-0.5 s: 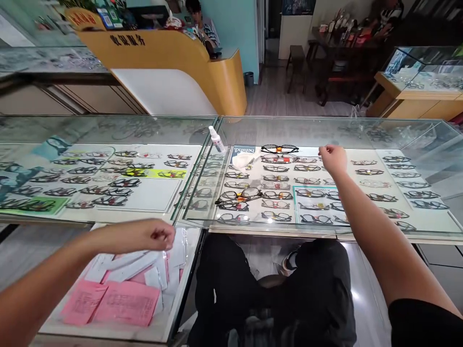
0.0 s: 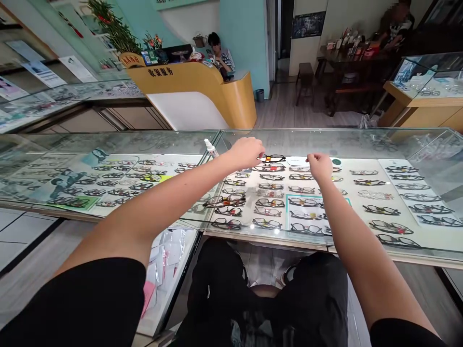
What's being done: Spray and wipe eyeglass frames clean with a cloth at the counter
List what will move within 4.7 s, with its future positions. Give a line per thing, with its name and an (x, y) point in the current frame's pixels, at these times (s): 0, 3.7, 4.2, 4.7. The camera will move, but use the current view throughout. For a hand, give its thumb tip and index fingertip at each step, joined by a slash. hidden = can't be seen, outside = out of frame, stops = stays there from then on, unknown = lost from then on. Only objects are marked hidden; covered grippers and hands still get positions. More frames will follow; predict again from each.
black eyeglasses with orange tag: (271, 158) (174, 186) (165, 189) (165, 189)
left hand: (257, 160)/(257, 161) (167, 190)/(169, 190) (161, 205)/(162, 202) (157, 259)/(150, 260)

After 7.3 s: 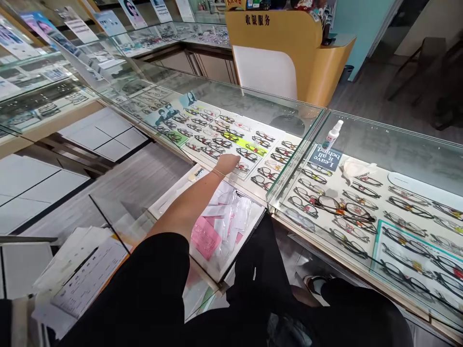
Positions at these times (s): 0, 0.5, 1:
left hand: (236, 164)/(238, 164) (242, 161)/(243, 160) (242, 193)/(240, 186)

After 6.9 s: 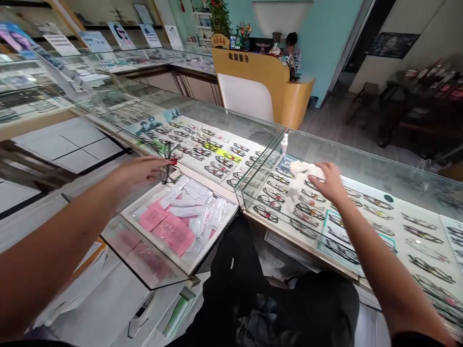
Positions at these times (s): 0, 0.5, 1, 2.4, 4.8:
cream cleaning cloth: (305, 170) (363, 170) (378, 173) hidden (359, 183)
black eyeglasses with red tag: hidden (299, 178) (311, 192) (311, 198) (311, 198)
black round eyeglasses: (197, 156) (197, 156) (197, 156) hidden (255, 171)
right hand: (311, 176)/(315, 166) (360, 172)/(360, 172) (377, 175)/(377, 175) unknown

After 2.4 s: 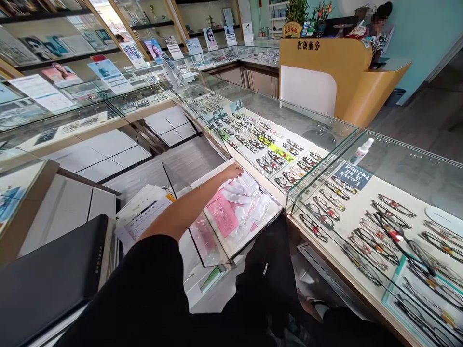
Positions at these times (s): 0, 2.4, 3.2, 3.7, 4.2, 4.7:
black round eyeglasses: hidden (318, 177) (435, 216) (423, 215) (411, 223) (406, 223)
left hand: (247, 172)/(244, 174) (347, 178)/(338, 182) outside/(443, 222) (438, 221)/(414, 215) (279, 184)/(278, 192) (263, 163)/(261, 162)

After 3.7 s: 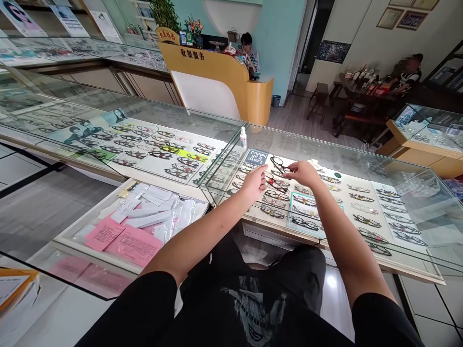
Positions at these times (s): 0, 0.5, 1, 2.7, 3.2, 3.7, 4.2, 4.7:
black eyeglasses with red tag: (273, 183) (273, 183) (273, 183) (273, 183) (273, 183) (273, 182) (282, 174) (282, 174)
black eyeglasses with red tag: (161, 155) (161, 155) (161, 155) (153, 172) (147, 210) (237, 166) (273, 153) (284, 165)
left hand: (272, 166)/(267, 167) (180, 183)/(182, 191) (169, 173)/(167, 174) (154, 177)/(144, 184) (145, 209)/(139, 212) (237, 160)/(233, 162) (271, 152)/(271, 153) (280, 163)/(281, 163)
right hand: (283, 175)/(287, 171) (282, 180)/(286, 175) (235, 204)/(234, 192) (227, 204)/(228, 192) (309, 159)/(308, 162) (275, 191)/(275, 177) (283, 179)/(290, 170) (310, 167)/(311, 162)

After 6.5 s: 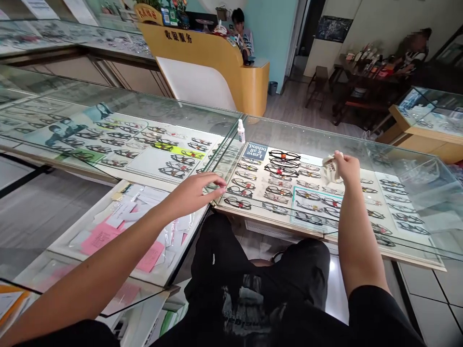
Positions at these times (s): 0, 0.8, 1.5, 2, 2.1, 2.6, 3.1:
cream cleaning cloth: hidden (344, 204) (362, 186) (371, 163) (388, 152) (340, 188) (340, 188)
left hand: (229, 190)/(229, 188) (357, 204)/(353, 207) (396, 197)/(375, 180) (359, 155)/(368, 153) (369, 145)/(374, 148) (326, 231)/(322, 233) (196, 215)/(186, 218)

